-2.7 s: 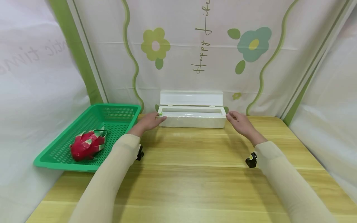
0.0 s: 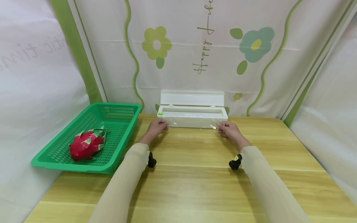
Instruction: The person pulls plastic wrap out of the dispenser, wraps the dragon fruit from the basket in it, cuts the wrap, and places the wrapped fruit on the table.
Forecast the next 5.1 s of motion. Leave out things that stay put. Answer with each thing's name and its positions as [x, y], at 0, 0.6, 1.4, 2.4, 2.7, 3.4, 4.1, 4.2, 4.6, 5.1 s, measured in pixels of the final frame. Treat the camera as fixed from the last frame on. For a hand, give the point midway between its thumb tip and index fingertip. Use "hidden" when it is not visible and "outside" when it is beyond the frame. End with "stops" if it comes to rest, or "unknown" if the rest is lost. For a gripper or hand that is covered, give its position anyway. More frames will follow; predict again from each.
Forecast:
left hand: [167, 124] [166, 126] [166, 125] [165, 124] [164, 123] [163, 121] [162, 120] [162, 120] [162, 119] [159, 120]
right hand: [219, 126] [219, 125] [219, 124] [220, 125] [221, 125] [223, 124] [223, 122] [224, 122] [225, 122] [227, 122]

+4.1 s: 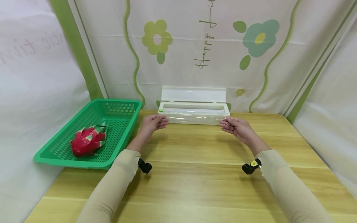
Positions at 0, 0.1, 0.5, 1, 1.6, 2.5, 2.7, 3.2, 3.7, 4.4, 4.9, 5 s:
clear plastic wrap sheet: [195, 116] [195, 117] [195, 117] [195, 117] [195, 117] [195, 117] [195, 117] [194, 118] [195, 119] [194, 124] [195, 130] [195, 132]
left hand: [163, 117] [163, 117] [163, 116] [160, 117] [160, 118] [158, 118] [157, 119] [155, 121] [152, 123] [152, 131] [152, 143] [152, 146]
right hand: [225, 119] [226, 119] [227, 119] [229, 119] [233, 120] [238, 123] [239, 123] [244, 125] [248, 127] [249, 137] [247, 150] [247, 153]

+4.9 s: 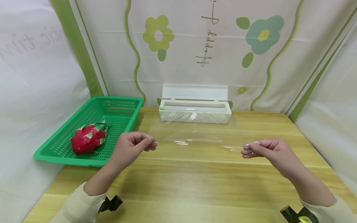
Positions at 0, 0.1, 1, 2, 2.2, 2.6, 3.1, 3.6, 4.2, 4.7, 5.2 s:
clear plastic wrap sheet: [196, 129] [196, 131] [196, 141] [195, 145] stops
left hand: [153, 142] [153, 145] [154, 171] [154, 179] [154, 180] [155, 178] [160, 166] stops
right hand: [250, 150] [250, 153] [241, 178] [237, 187] [238, 187] [237, 187] [236, 180] [234, 169] [230, 152] [222, 149] [221, 152]

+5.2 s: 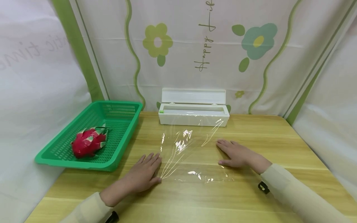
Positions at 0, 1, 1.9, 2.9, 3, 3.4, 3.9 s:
left hand: [161, 170] [158, 161] [120, 129] [94, 130] [93, 130] [90, 133] [92, 136]

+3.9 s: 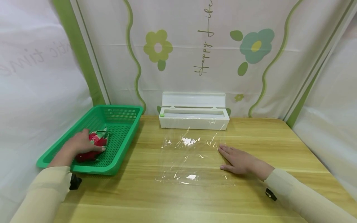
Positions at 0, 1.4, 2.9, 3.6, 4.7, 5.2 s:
red dragon fruit: [91, 146] [91, 146] [94, 132] [99, 123] [112, 120] [123, 120]
left hand: [93, 140] [95, 144] [97, 134] [101, 126] [115, 122] [126, 123]

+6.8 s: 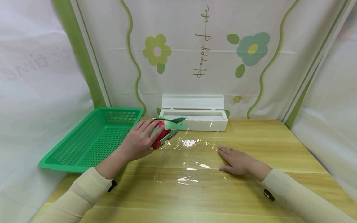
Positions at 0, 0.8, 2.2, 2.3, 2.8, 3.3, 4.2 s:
red dragon fruit: [157, 134] [170, 139] [190, 138] [191, 138] [192, 138] stops
left hand: [160, 136] [173, 142] [193, 142] [194, 142] [195, 141] stops

